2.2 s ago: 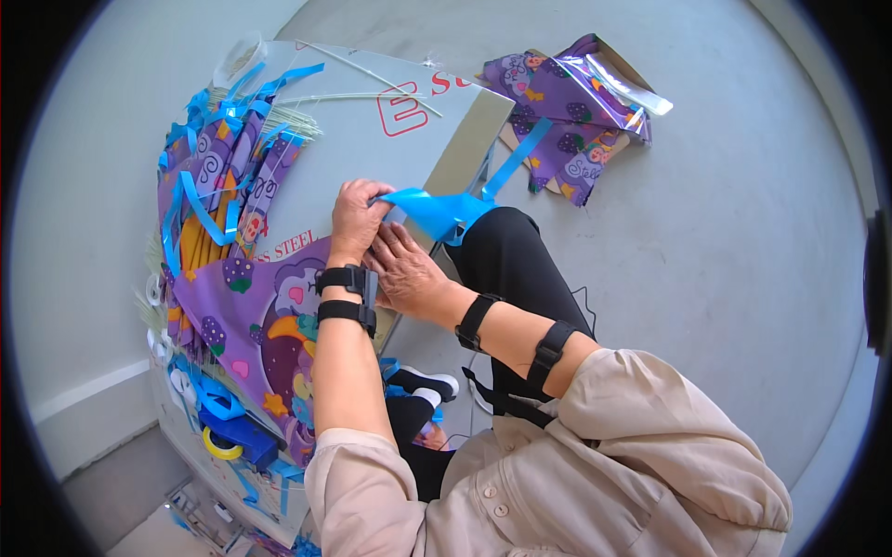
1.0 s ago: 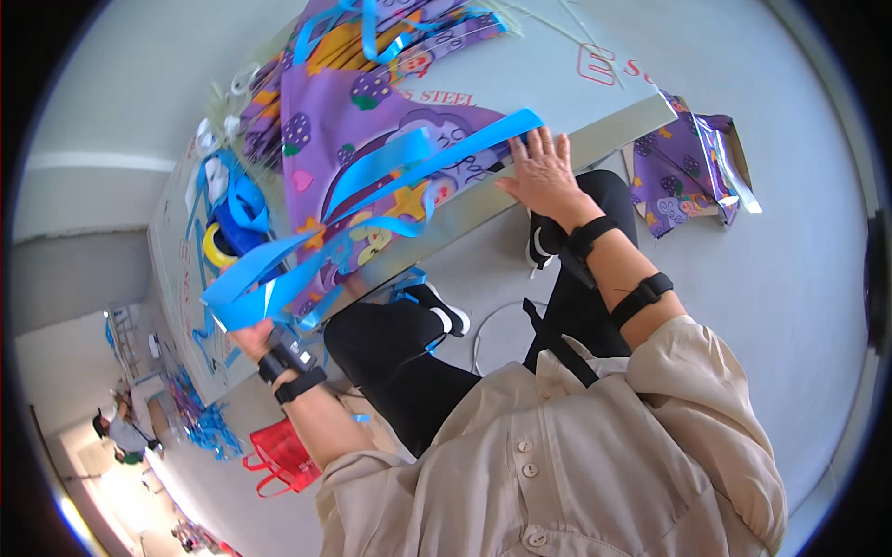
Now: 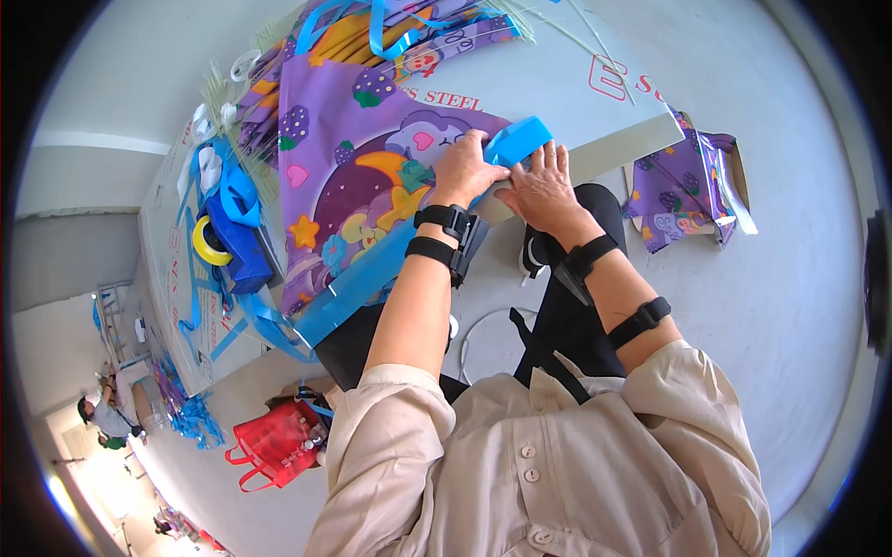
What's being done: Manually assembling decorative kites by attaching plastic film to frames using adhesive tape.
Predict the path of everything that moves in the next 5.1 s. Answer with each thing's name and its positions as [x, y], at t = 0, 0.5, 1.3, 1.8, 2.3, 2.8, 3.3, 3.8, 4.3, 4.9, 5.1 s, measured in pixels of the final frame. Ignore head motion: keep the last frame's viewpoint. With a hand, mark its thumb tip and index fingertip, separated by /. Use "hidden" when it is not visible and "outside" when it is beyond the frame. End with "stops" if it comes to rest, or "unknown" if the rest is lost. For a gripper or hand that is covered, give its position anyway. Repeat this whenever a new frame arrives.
long blue plastic ribbon: [401, 242] [466, 172] [469, 164] [440, 181] [422, 192] [421, 201] [441, 192] [433, 195] [441, 197] [406, 218] [427, 200]
left hand: [503, 165]/[482, 140] [456, 174]/[449, 170] [428, 180]/[424, 179] [391, 223]/[384, 211] [342, 239]/[337, 244] [351, 249]/[343, 253] [342, 263]/[335, 265] [336, 257]/[332, 248] [355, 250]/[360, 241] [348, 247]/[346, 252] [350, 243]/[346, 250]
right hand: [506, 197]/[514, 160] [506, 188]/[514, 154] [528, 130]/[519, 123] [495, 144]/[510, 134] [503, 151]/[520, 121] [470, 149]/[467, 130] [337, 258]/[363, 253] [370, 259]/[364, 247] [373, 261]/[362, 247] [403, 224]/[404, 213] [490, 178]/[481, 171]

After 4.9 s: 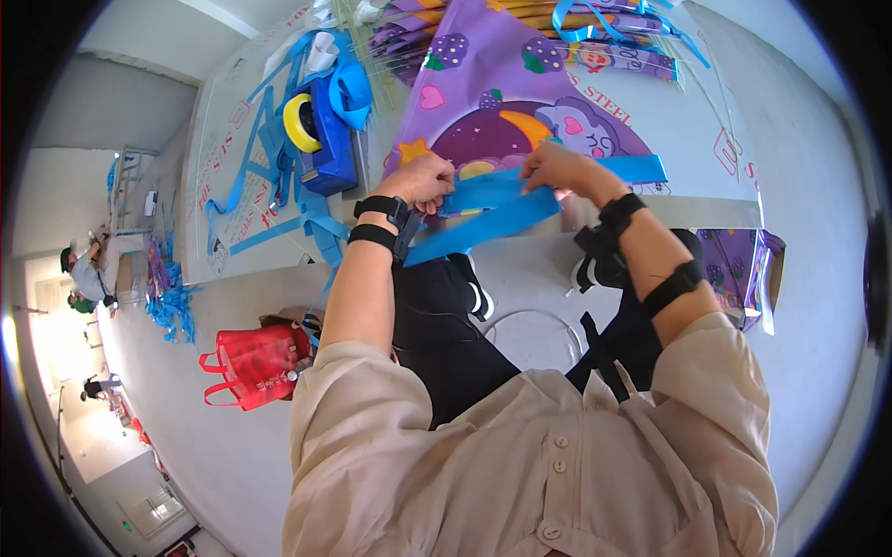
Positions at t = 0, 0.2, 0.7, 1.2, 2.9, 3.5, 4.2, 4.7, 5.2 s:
long blue plastic ribbon: [509, 188] [539, 180] [568, 176] [580, 177] [599, 177] [569, 175] [562, 175] [548, 174] [538, 134]
left hand: [451, 189]/[447, 193] [455, 186]/[449, 191] [450, 189]/[442, 193] [448, 191]/[441, 193] [633, 155]/[623, 134] [500, 174]/[491, 173] [508, 176]/[510, 164] [488, 199]/[488, 176] [478, 160]/[470, 157]
right hand: [524, 191]/[524, 182] [615, 189]/[608, 178] [669, 169]/[675, 170] [676, 156]/[683, 158] [642, 162]/[643, 160] [640, 166]/[636, 154] [639, 168]/[630, 153] [622, 181]/[624, 166] [631, 144]/[627, 139]

